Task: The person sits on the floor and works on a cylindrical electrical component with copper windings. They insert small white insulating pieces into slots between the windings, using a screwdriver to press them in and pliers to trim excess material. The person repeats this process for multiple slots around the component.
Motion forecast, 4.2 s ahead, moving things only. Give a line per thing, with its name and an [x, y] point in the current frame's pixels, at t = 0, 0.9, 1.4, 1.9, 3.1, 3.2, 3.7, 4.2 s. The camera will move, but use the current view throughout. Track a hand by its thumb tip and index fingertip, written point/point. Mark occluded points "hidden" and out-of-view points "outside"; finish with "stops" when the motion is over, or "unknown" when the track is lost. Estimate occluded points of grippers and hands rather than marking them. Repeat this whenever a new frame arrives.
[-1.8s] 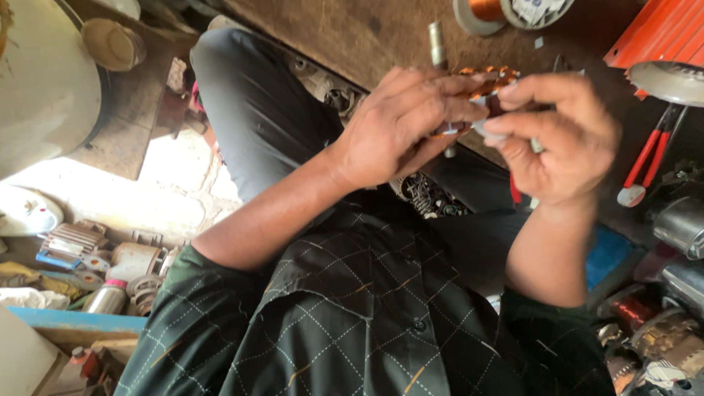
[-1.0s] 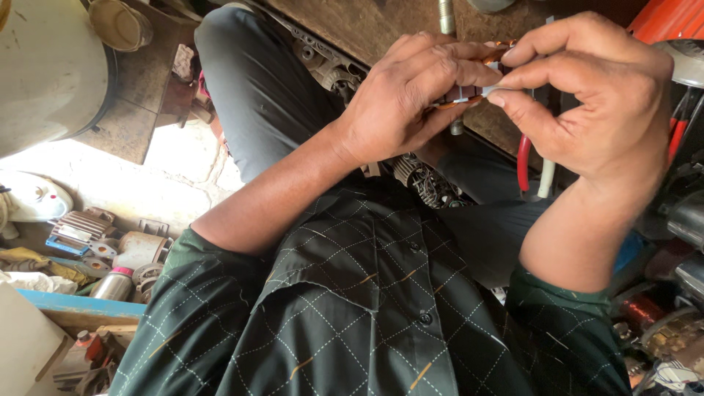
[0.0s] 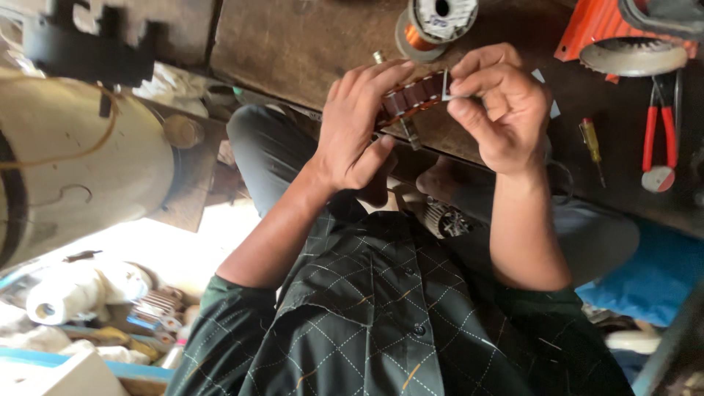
copper-wound stator with shaft: [412, 97] [408, 79] stops
small white insulating piece: [447, 85] [451, 122] [377, 126] [346, 139] [201, 180] [189, 186] [185, 186] [181, 189]
large dark metal scissors: [556, 171] [556, 171] [556, 171] [556, 171] [240, 232] [230, 239] stops
left hand: [393, 144]/[400, 66] [446, 136]/[444, 122] [378, 138]/[370, 133] [343, 153]/[340, 153] [202, 192]/[207, 188] [191, 197]/[197, 192] [186, 196]/[191, 190] [182, 200]/[187, 192]
right hand: [452, 104]/[461, 90] [455, 126]/[459, 119] [562, 173]/[570, 170] [527, 199]/[549, 195] [281, 267]/[289, 244] [271, 271]/[282, 248] [263, 270]/[284, 244] [259, 272]/[283, 244]

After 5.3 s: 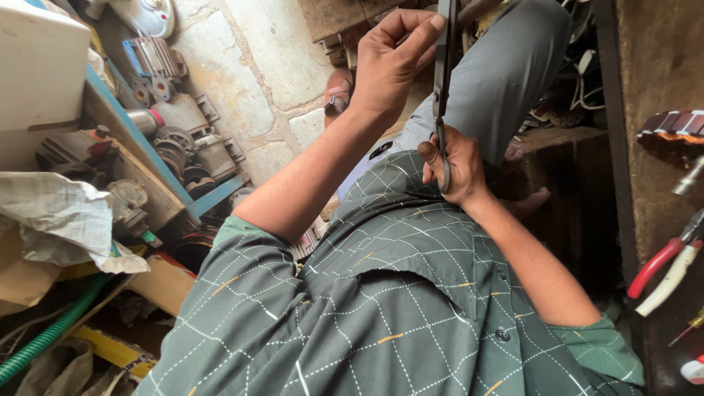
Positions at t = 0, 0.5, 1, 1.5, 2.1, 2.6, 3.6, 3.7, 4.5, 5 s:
small white insulating piece: [443, 15] [548, 63] [626, 203] outside outside outside hidden hidden hidden outside
large dark metal scissors: [440, 105] [656, 230] [669, 298] hidden hidden hidden [703, 284] stops
left hand: [437, 20]/[440, 20] [528, 85]/[529, 81] [596, 207]/[612, 181] [685, 255]/[694, 246] outside outside outside outside outside outside
right hand: [418, 146]/[430, 154] [586, 250]/[581, 250] [640, 304]/[645, 326] [676, 275]/outside [690, 262]/[694, 261] outside outside outside outside outside

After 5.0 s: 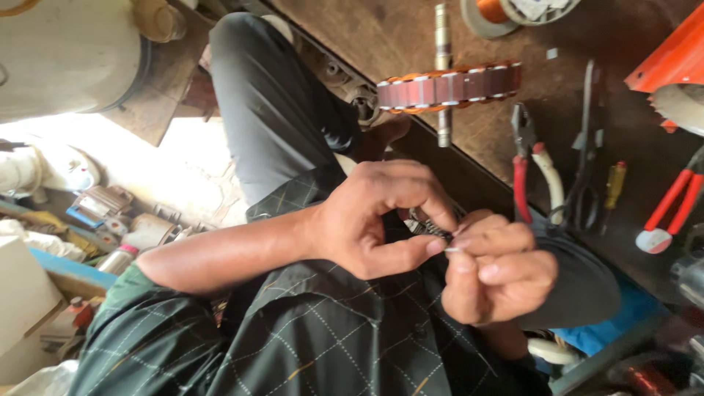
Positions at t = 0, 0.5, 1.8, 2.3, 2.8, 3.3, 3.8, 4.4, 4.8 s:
copper-wound stator with shaft: [448, 89] [448, 89] [463, 86] [461, 89] [457, 84] [460, 84] [467, 87] [479, 85] [485, 88]
small white insulating piece: [452, 249] [430, 213] [489, 109] [481, 99] [477, 91] [477, 95] [479, 94] [478, 89] [491, 96]
left hand: [439, 243]/[439, 232] [415, 211]/[411, 209] [471, 126]/[470, 52] [450, 110]/[461, 53] [444, 103]/[456, 45] [446, 106]/[454, 48] [457, 107]/[464, 51] [458, 111]/[468, 44] [470, 119]/[493, 46]
right hand: [463, 252]/[496, 260] [425, 220]/[440, 219] [487, 111]/[503, 114] [487, 97]/[495, 103] [479, 88]/[491, 89] [480, 87]/[489, 99] [479, 89]/[484, 96] [485, 78]/[480, 84] [502, 101]/[490, 97]

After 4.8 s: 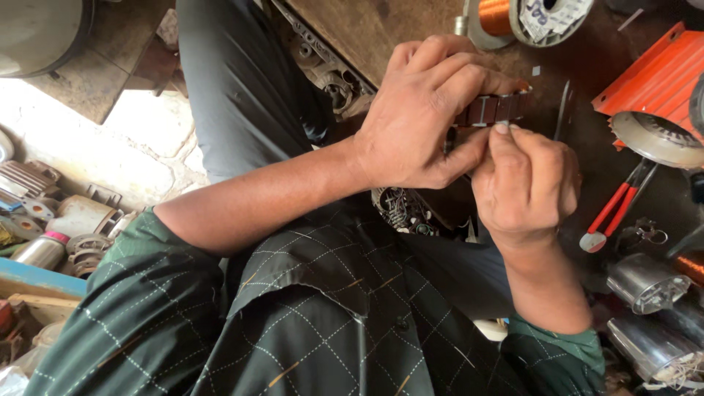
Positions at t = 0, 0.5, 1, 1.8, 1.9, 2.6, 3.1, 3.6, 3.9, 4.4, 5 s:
small white insulating piece: [503, 124] [507, 124] [504, 125] [504, 131] [505, 130] [503, 129] [503, 134] [506, 134] [498, 109] [491, 88] [495, 92]
left hand: [479, 141]/[512, 81] [477, 139]/[503, 84] [478, 142]/[506, 85] [477, 144]/[508, 92] [480, 143]/[511, 90] [476, 144]/[510, 91] [480, 146]/[510, 96] [484, 148]/[512, 97] [481, 147]/[511, 99] [480, 133]/[509, 74] [481, 132]/[516, 72]
right hand: [511, 129]/[503, 126] [515, 122]/[512, 128] [503, 126]/[506, 124] [504, 131]/[505, 132] [503, 136]/[507, 134] [507, 133]/[507, 132] [504, 139]/[506, 138] [500, 138]/[508, 132] [504, 136]/[502, 135] [494, 99]/[485, 126] [486, 108]/[495, 97]

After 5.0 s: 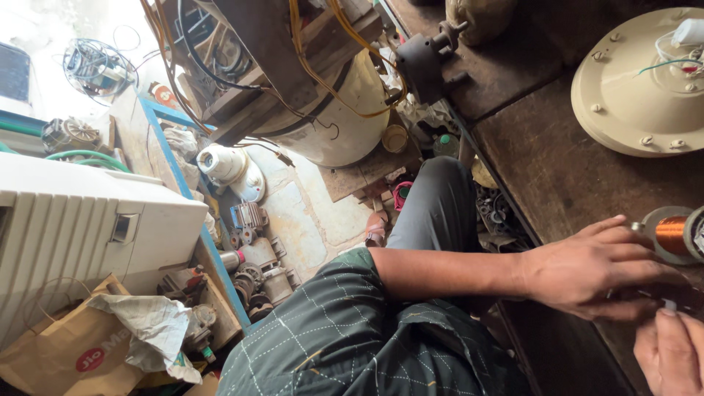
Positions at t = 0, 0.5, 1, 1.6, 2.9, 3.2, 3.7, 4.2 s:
copper-wound stator with shaft: [649, 295] [659, 297] [661, 295] [663, 305] [620, 311] [625, 310] [678, 305] [691, 291]
small white insulating piece: [670, 306] [661, 305] [681, 315] [674, 327] [603, 334] [607, 335] [694, 326] outside
left hand: [644, 317]/[687, 277] [639, 322]/[688, 278] [643, 315]/[689, 281] [644, 323]/[684, 287] [601, 349]/[636, 296] [609, 338]/[641, 298] [660, 331]/[687, 283] [676, 314]/[697, 266]
right hand: [658, 319]/[669, 309] [640, 320]/[648, 304] [684, 322]/[687, 318] [661, 333]/[677, 330] [613, 344]/[638, 342] [605, 344]/[629, 344] [684, 331]/[691, 330] outside

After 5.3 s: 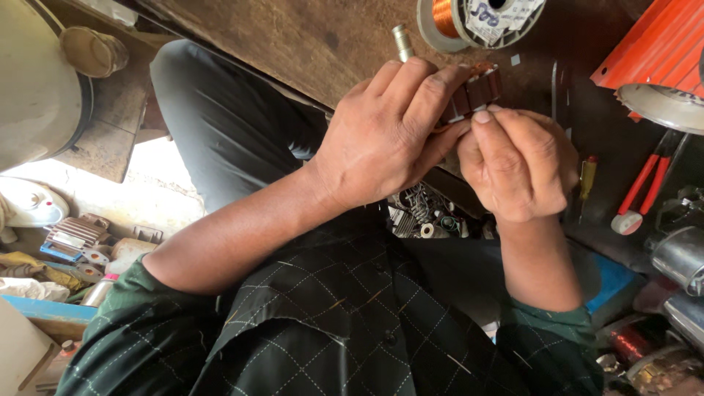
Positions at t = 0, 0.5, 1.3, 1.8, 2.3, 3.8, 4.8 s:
copper-wound stator with shaft: [462, 97] [421, 117] [401, 155] [401, 149] [412, 160] [382, 165] [381, 169]
small white insulating piece: [481, 109] [435, 135] [400, 188] [400, 179] [395, 191] [377, 186] [376, 192]
yellow screwdriver with red cap: [587, 180] [587, 180] [587, 180] [587, 180] [587, 180] [498, 100] [501, 113]
left hand: [453, 132]/[459, 64] [423, 144]/[424, 82] [398, 198]/[399, 146] [403, 194]/[405, 139] [416, 205]/[403, 147] [379, 205]/[382, 146] [379, 209]/[382, 150]
right hand: [491, 113]/[482, 107] [443, 136]/[457, 122] [402, 193]/[415, 184] [403, 190]/[414, 177] [580, 195]/[604, 187] [424, 139]/[475, 81] [428, 149]/[475, 102]

